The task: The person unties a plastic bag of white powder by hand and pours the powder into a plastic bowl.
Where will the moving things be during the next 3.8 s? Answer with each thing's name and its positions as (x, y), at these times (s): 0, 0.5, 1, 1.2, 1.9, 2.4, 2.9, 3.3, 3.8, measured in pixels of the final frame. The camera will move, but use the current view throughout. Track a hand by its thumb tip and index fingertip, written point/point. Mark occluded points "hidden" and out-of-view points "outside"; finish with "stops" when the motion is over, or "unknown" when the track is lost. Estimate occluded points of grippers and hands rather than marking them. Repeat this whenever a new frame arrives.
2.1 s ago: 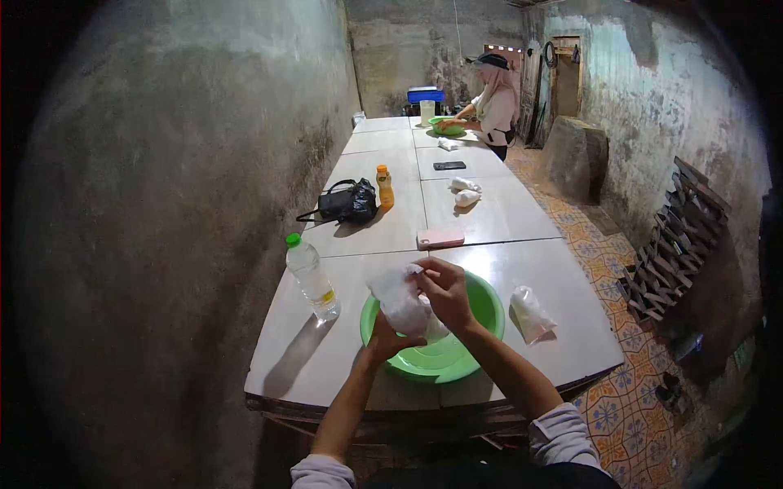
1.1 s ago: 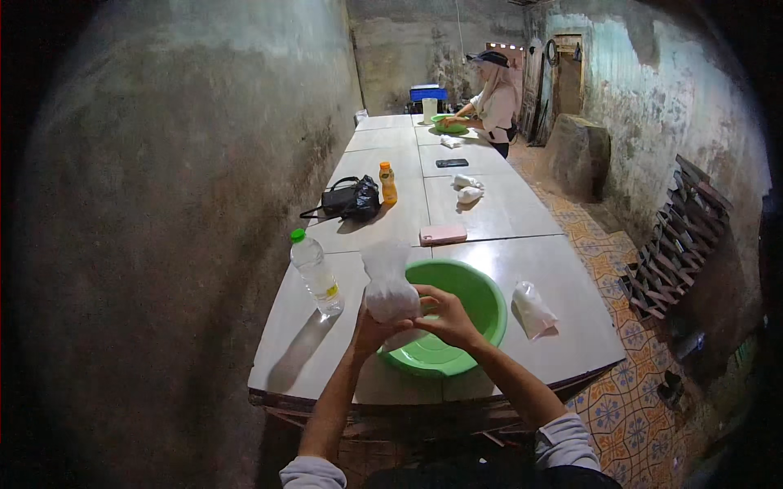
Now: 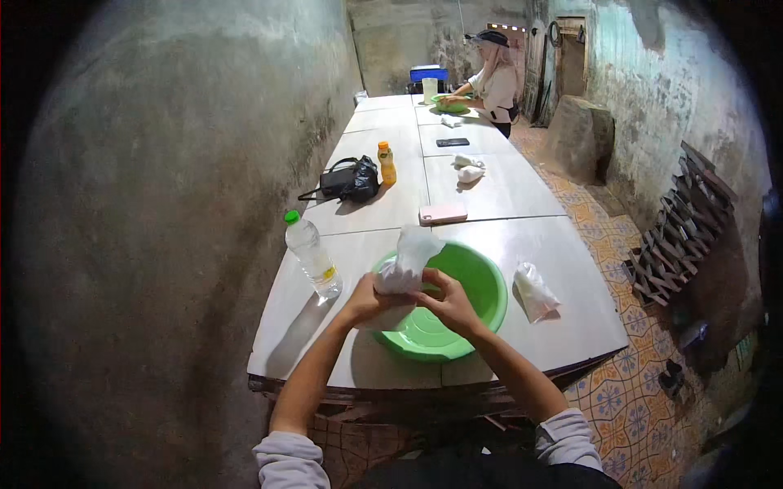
clear plastic bag of white powder: (400, 279) (389, 279) (384, 271) (381, 279) (376, 280) (374, 283) (379, 284) stops
left hand: (412, 296)/(410, 277) (400, 295)/(403, 270) (377, 292)/(383, 265) (374, 300)/(375, 276) (371, 297)/(373, 281) (368, 301)/(369, 284) stops
right hand: (414, 292)/(415, 269) (425, 260)/(424, 225) (423, 246)/(425, 244) (419, 256)/(421, 254) (427, 270)/(433, 258) (433, 273)/(436, 270) (417, 264)/(416, 258) (419, 267)/(418, 265) (421, 268)/(422, 266)

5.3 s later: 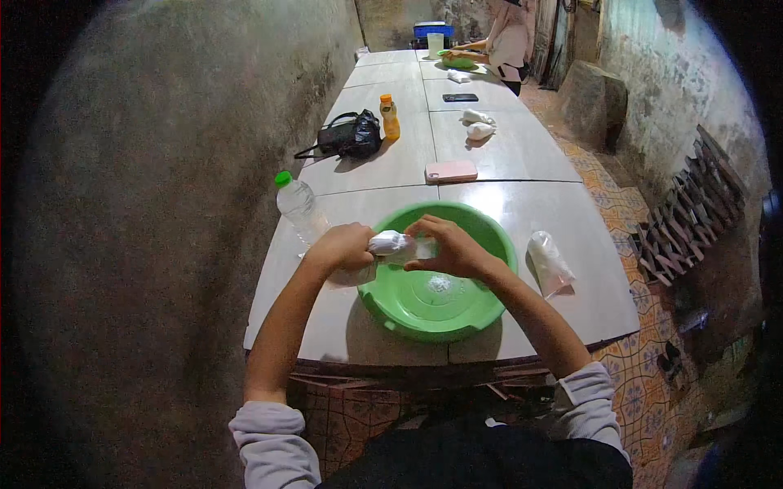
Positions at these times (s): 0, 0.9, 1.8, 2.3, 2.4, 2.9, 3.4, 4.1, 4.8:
right hand: (411, 258)/(411, 233) (403, 249)/(398, 239) (408, 245)/(403, 236) (392, 257)/(399, 239) (393, 257)/(399, 241) (397, 259)/(399, 243) (406, 255)/(410, 245) (398, 251)/(398, 241) (397, 259)/(400, 250)

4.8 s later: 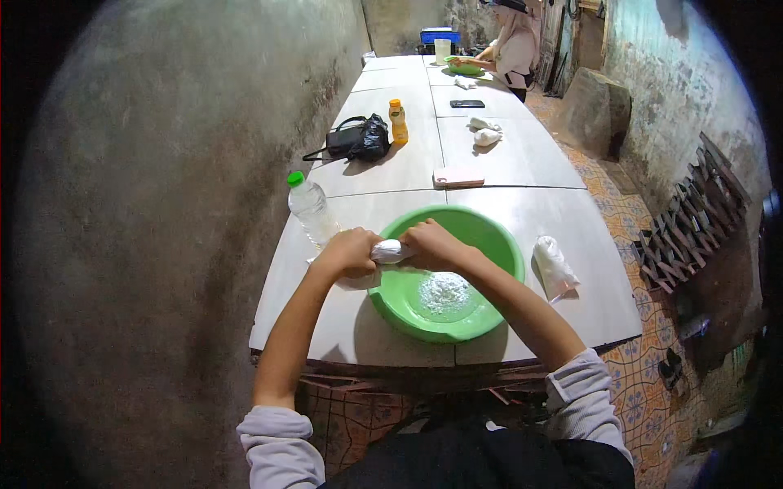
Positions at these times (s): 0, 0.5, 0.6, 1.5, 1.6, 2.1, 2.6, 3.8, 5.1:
clear plastic bag of white powder: (385, 253) (392, 253) (393, 252) (393, 257) (391, 255) (395, 253) (395, 253) (401, 248) (401, 241)
left hand: (368, 261)/(382, 250) (378, 260)/(389, 251) (375, 261)/(389, 250) (384, 278)/(381, 258) (379, 271)/(378, 256) (388, 268)/(386, 253) (384, 268)/(385, 255) (386, 257)/(393, 245) (391, 248)/(396, 240)
right hand: (406, 261)/(409, 252) (413, 256)/(408, 248) (413, 259)/(409, 249) (434, 240)/(429, 241) (435, 240)/(429, 239) (438, 243)/(433, 238) (434, 249)/(429, 246) (435, 243)/(429, 238) (419, 248)/(425, 236)

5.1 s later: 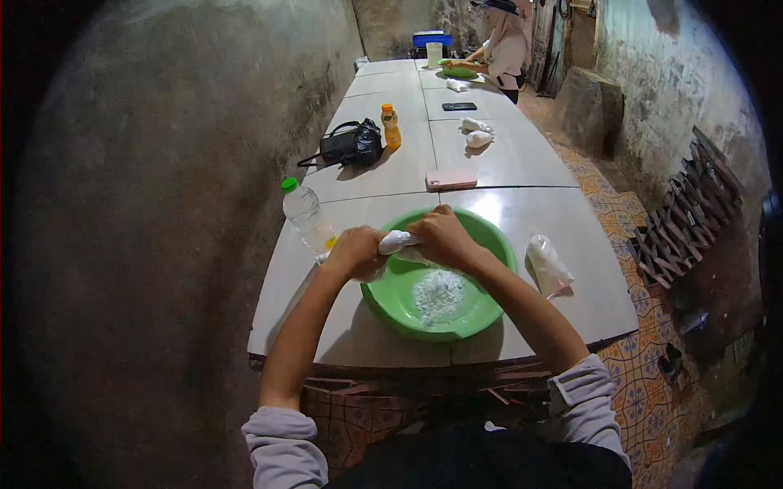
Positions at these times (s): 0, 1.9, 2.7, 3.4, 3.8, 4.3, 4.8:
clear plastic bag of white powder: (393, 243) (394, 241) (404, 233) (421, 268) (418, 265) (420, 247) (419, 250)
left hand: (384, 251)/(388, 243) (386, 251)/(390, 237) (419, 250)/(410, 242) (428, 259)/(420, 237) (405, 225)/(406, 228) (400, 220)/(402, 230) (397, 224)/(400, 235)
right hand: (410, 249)/(416, 238) (412, 251)/(408, 234) (419, 201)/(417, 197) (418, 213)/(420, 211) (419, 211)/(421, 212) (451, 205)/(448, 191) (442, 217)/(439, 215)

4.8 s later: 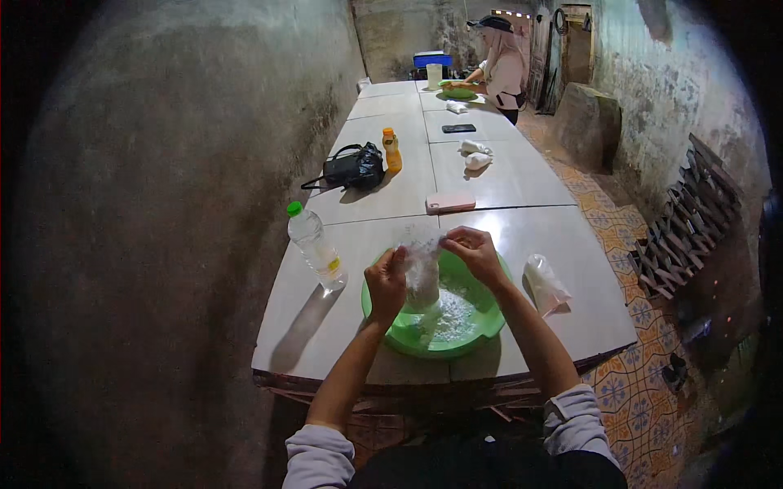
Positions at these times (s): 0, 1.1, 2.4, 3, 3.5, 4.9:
clear plastic bag of white powder: (421, 271) (420, 270) (441, 267) (450, 255) (486, 190) (488, 234)
left hand: (400, 246)/(403, 257) (398, 242)/(406, 252) (435, 257)/(419, 233) (449, 268)/(431, 230) (441, 251)/(424, 220) (424, 281)/(414, 254)
right hand: (443, 239)/(440, 237) (443, 242)/(445, 238) (450, 244)/(447, 248) (461, 227)/(459, 233) (502, 151)/(494, 153) (496, 223)/(497, 220)

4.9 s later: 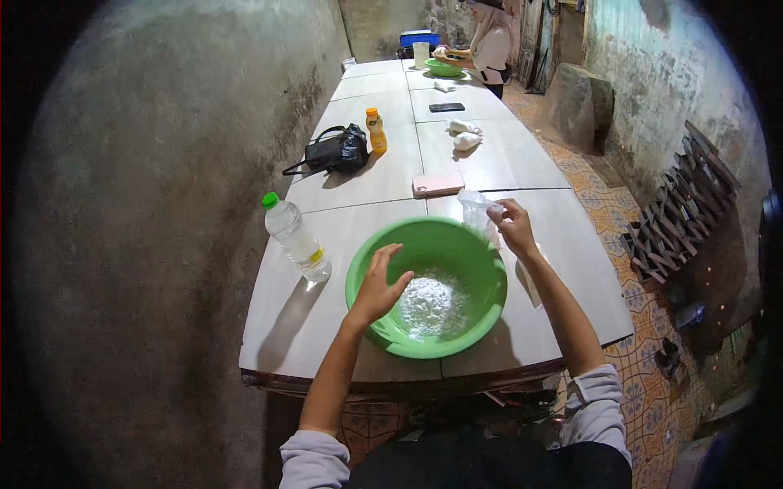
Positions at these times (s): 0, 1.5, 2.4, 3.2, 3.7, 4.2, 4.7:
clear plastic bag of white powder: (478, 220) (504, 191) (503, 198) (486, 203) (384, 162) (364, 212) (360, 212)
left hand: (411, 273)/(399, 244) (362, 285)/(343, 266) (503, 172)/(496, 177) (484, 185)/(484, 183) (373, 137)/(381, 148) (360, 203)/(365, 206) (324, 250)/(314, 232)
right hand: (488, 209)/(489, 205) (514, 169)/(513, 172) (514, 169)/(512, 167) (495, 181)/(490, 171) (466, 215)/(466, 205) (371, 210)/(375, 188) (355, 182)/(353, 182)

